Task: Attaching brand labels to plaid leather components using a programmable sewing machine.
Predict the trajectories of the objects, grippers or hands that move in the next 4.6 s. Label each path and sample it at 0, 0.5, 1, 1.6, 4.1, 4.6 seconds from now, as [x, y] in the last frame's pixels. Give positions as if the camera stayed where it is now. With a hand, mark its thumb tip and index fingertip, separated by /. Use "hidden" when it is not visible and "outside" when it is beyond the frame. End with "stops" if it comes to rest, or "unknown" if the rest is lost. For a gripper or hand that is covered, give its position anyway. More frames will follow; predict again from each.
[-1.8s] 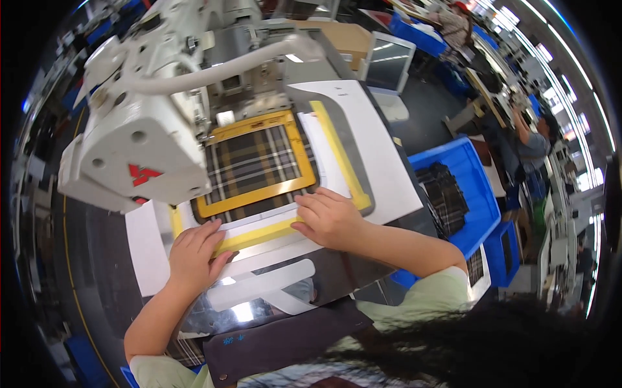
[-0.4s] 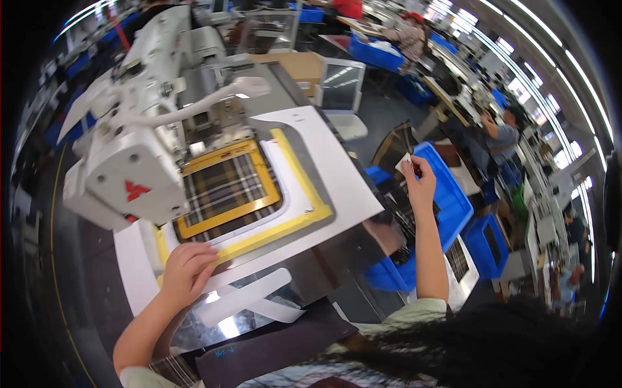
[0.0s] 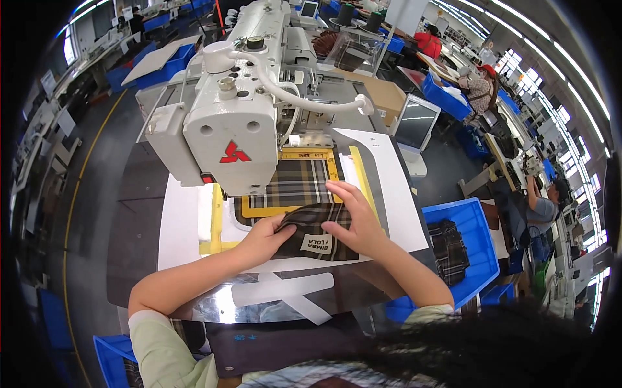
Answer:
plaid piece with white brand label: [313, 233] [287, 190] [280, 191] [288, 192] [286, 195] [276, 193]
left hand: [296, 227]/[301, 225] [218, 198]/[223, 191] [243, 184]/[248, 166] [245, 196]/[249, 180] [237, 184]/[245, 170] [226, 178]/[225, 165]
right hand: [324, 222]/[323, 200] [298, 165]/[302, 163] [284, 162]/[289, 159] [262, 224]/[255, 208] [269, 221]/[263, 210] [274, 193]/[269, 178]

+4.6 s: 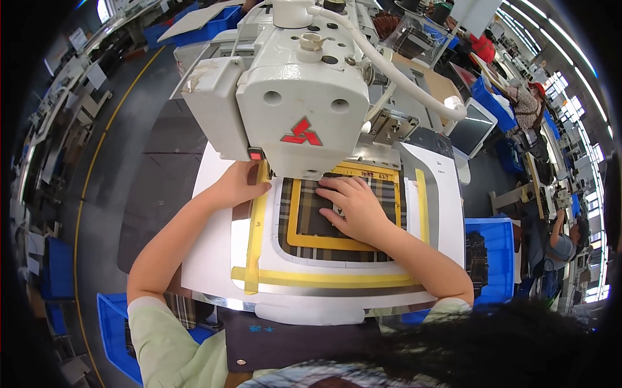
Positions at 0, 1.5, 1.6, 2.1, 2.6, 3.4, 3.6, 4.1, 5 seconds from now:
plaid piece with white brand label: [326, 206] [321, 242] [310, 254] [183, 201] [199, 209] stops
white backing strip: [310, 313] hidden hidden hidden hidden [317, 284] [316, 288] [308, 291] [330, 283]
white backing strip: [336, 325] [336, 325] [336, 325] [336, 325] [336, 325] [336, 325] [336, 325] [312, 328] hidden
left hand: [271, 184]/[269, 164] [296, 239]/[297, 227] [293, 249]/[296, 238] [151, 202]/[145, 184] [277, 316]/[297, 298] [283, 282]/[294, 277] [272, 298]/[290, 277] [311, 351]/[341, 292] [252, 225]/[254, 222]
right hand: [325, 209]/[321, 191] [348, 247]/[347, 241] [332, 268]/[329, 259] [373, 217]/[373, 209] [454, 183]/[451, 180] [322, 304]/[308, 273] [354, 311]/[353, 280] [329, 345]/[330, 336] [447, 162]/[446, 156]

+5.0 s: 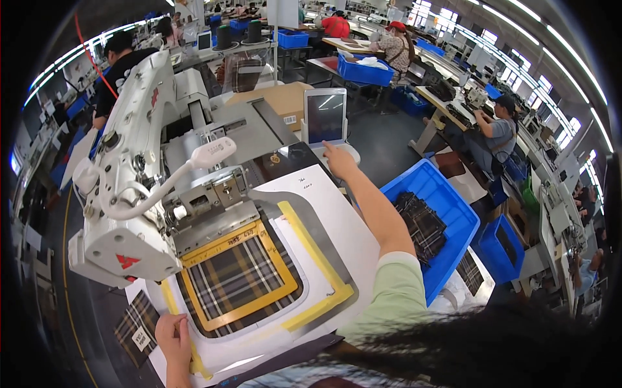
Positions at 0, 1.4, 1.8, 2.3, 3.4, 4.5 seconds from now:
plaid piece with white brand label: [138, 328] [138, 328] [118, 316] stops
left hand: [185, 321]/[185, 319] [202, 329]/[198, 323] [137, 320]/[125, 309] [140, 319]/[133, 312] [142, 319]/[141, 316] [187, 296]/[190, 284]
right hand: [329, 160]/[326, 156] [280, 194]/[276, 188] [183, 208]/[178, 194] [208, 230]/[208, 229] [195, 220]/[202, 222] [208, 331]/[212, 322]

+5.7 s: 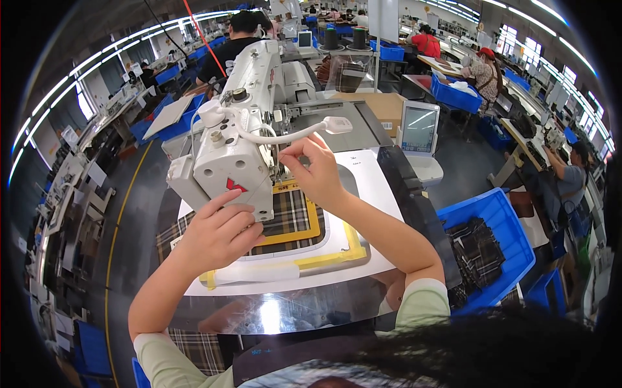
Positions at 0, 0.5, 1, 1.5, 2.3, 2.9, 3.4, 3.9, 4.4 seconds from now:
red-handled thread snips on a cord: hidden hidden hidden hidden hidden [443, 202] [442, 196] [363, 254] [357, 249]
thin dark sewing thread: hidden [255, 206] [270, 207] hidden hidden [253, 264] [259, 258] hidden hidden
left hand: [260, 234]/[253, 226] [273, 260]/[267, 252] [291, 266]/[291, 261] [274, 305]/[273, 299] [233, 277]/[238, 261] [246, 291]/[242, 282] [249, 288]/[243, 284] [245, 280]/[238, 275] [275, 285]/[269, 280]
right hand: [281, 159]/[284, 155] [285, 191]/[287, 186] [277, 148]/[273, 158] [338, 204]/[334, 213] [426, 172]/[434, 159] [484, 114]/[479, 111] [467, 130]/[450, 118] [384, 224]/[388, 210] [363, 249]/[362, 243]

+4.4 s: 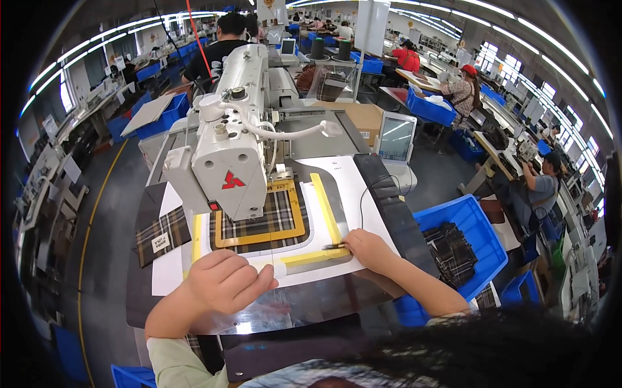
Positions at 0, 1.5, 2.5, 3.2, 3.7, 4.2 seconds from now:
red-handled thread snips on a cord: [338, 246] [286, 148] [274, 166] [289, 174] [287, 146] [301, 152]
left hand: [271, 274]/[267, 268] [289, 290]/[286, 284] [291, 287]/[288, 280] stops
right hand: [344, 247]/[343, 241] [267, 146]/[268, 143] [283, 160]/[276, 144] [280, 169]/[286, 160] [270, 143]/[274, 143] [285, 150]/[286, 148]

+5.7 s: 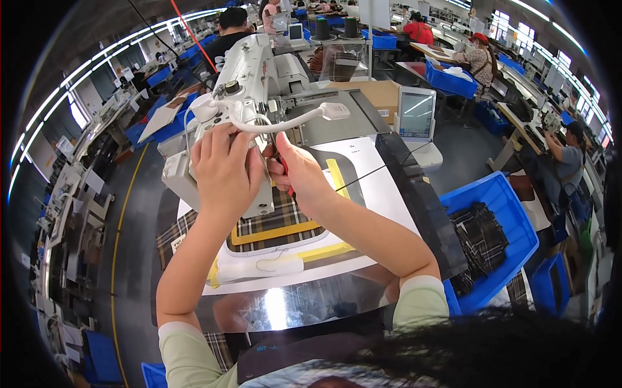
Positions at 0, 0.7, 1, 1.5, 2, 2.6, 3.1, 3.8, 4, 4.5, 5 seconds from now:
red-handled thread snips on a cord: [282, 165] [269, 165] [269, 157] [271, 155] [272, 156] [271, 153] [272, 148] [320, 176] [368, 215] [397, 221] [397, 221]
thin dark sewing thread: [268, 261] [268, 261] [268, 261] [268, 261] [268, 261] [268, 261] [268, 261] [268, 261] [268, 261] [268, 261] [309, 205]
left hand: [252, 150]/[252, 132] [256, 149]/[255, 131] [260, 148]/[254, 129] [263, 148]/[253, 126] [266, 148]/[256, 128] [267, 146]/[256, 127] [268, 145]/[258, 127] [263, 148]/[256, 131] [264, 146]/[257, 130] [254, 147]/[248, 131] [307, 209]/[316, 199]
right hand: [280, 133]/[266, 158] [273, 134]/[265, 155] [274, 129]/[270, 153] [278, 135]/[275, 160] [278, 138]/[277, 162] [280, 132]/[273, 156] [281, 131]/[274, 150] [322, 176]/[317, 184] [363, 219]/[369, 211] [281, 204]/[284, 194] [321, 207]/[314, 212]

